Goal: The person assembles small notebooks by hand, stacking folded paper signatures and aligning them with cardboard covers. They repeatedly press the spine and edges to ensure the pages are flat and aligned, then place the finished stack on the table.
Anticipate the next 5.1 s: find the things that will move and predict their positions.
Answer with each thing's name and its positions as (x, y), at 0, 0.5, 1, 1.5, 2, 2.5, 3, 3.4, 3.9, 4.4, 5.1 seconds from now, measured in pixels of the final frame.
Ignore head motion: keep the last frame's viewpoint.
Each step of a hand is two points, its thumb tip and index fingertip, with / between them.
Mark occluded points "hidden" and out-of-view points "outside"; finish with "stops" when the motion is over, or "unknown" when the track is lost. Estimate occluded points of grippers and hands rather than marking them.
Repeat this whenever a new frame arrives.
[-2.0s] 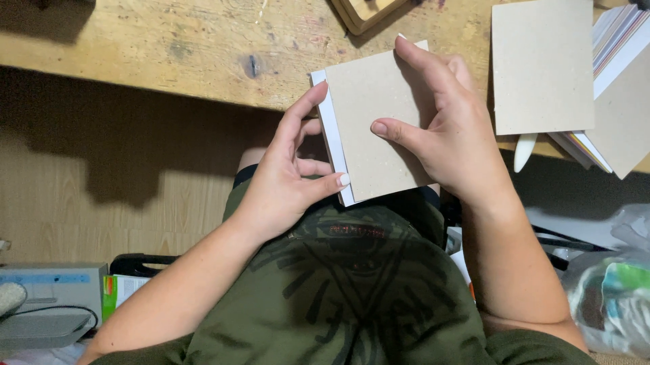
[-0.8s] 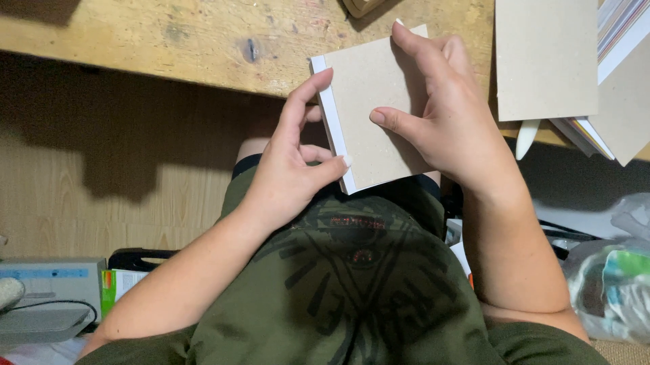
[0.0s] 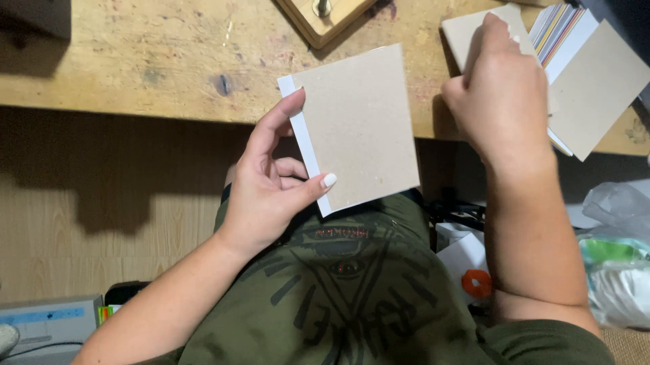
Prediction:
white paper block with cardboard cover: (350, 129) (430, 92) (436, 107) (432, 100) (431, 88) (435, 95) (433, 86) (415, 82) (418, 81) (416, 77) (398, 81)
loose beige cardboard cover: (485, 49) (493, 41) (465, 75) (486, 75) (486, 65) (487, 54) (446, 17) (426, 17) hidden hidden hidden
left hand: (331, 177)/(298, 100) (354, 122)/(376, 91) (348, 106)/(380, 114) (334, 108)/(375, 105) (334, 111)/(376, 106) (335, 102)/(379, 107) (339, 103)/(379, 105) (346, 111)/(380, 104) (348, 102)/(379, 100) (376, 106)/(365, 47) (362, 105)/(371, 67)
right hand: (471, 82)/(491, 27) (495, 111)/(478, 112) (413, 124)/(433, 125) (597, 62)/(510, 12) (468, 43)/(430, 45) (512, 45)/(469, 53) (462, 34)/(446, 36) (443, 37)/(422, 46) (404, 89)/(411, 50) (400, 89)/(415, 42) (392, 102)/(436, 73)

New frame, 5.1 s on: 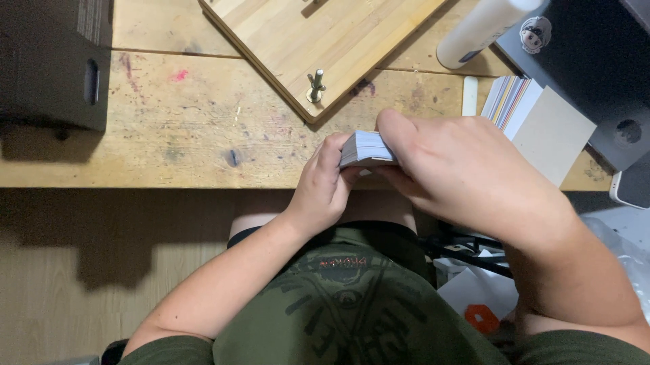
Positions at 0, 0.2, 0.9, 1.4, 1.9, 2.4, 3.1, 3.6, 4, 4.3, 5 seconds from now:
white paper block with cardboard cover: (378, 150) (377, 150) (406, 155) (408, 159) (408, 160) (405, 149) (288, 157) (221, 135) (217, 135) (232, 120) (235, 137)
loose beige cardboard cover: hidden hidden (422, 136) (423, 141) (423, 143) (423, 130) hidden hidden hidden (232, 95) (249, 114)
left hand: (351, 167)/(355, 138) (363, 167)/(358, 137) (356, 161)/(356, 140) (356, 159)/(365, 105) (354, 160)/(352, 107) (337, 166)/(341, 140) (278, 188)/(267, 159) (208, 165)/(198, 138) (197, 167)/(180, 123) (199, 163)/(129, 121) (178, 149)/(193, 129)
right hand: (374, 170)/(407, 147) (379, 167)/(407, 146) (383, 181)/(403, 151) (370, 173)/(382, 153) (373, 173)/(384, 157) (376, 169)/(387, 148) (288, 186)/(295, 154) (229, 168)/(229, 133) (235, 168)/(232, 135) (230, 154)/(230, 136) (237, 155)/(246, 128)

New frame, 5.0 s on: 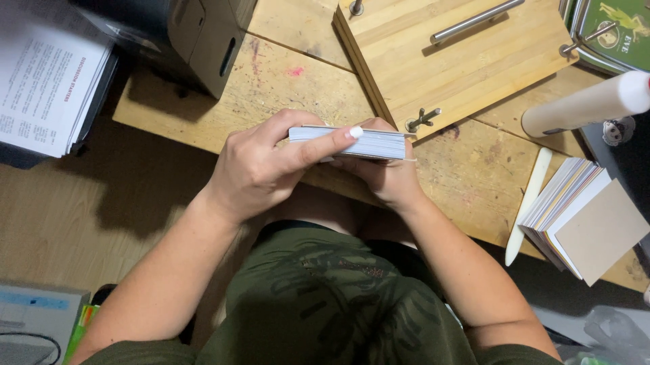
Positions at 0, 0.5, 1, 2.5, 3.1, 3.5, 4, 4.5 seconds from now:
white paper block with cardboard cover: (353, 145) (350, 130) (350, 128) (336, 124) (436, 201) (447, 222) (438, 217) (371, 202)
loose beige cardboard cover: (374, 130) (372, 121) (369, 111) (339, 105) hidden hidden hidden hidden
left hand: (315, 144)/(346, 134) (314, 125)/(343, 110) (315, 126)/(346, 111) (290, 144)/(305, 117) (371, 203)/(372, 171) (395, 222)/(393, 196) (389, 217)/(380, 186) (342, 229)/(346, 204)
right hand: (337, 158)/(351, 137) (335, 152)/(352, 122) (348, 161)/(390, 94) (380, 127)/(383, 123) (438, 228)/(465, 201) (439, 243)/(471, 216) (433, 241)/(464, 207) (398, 219)/(405, 180)

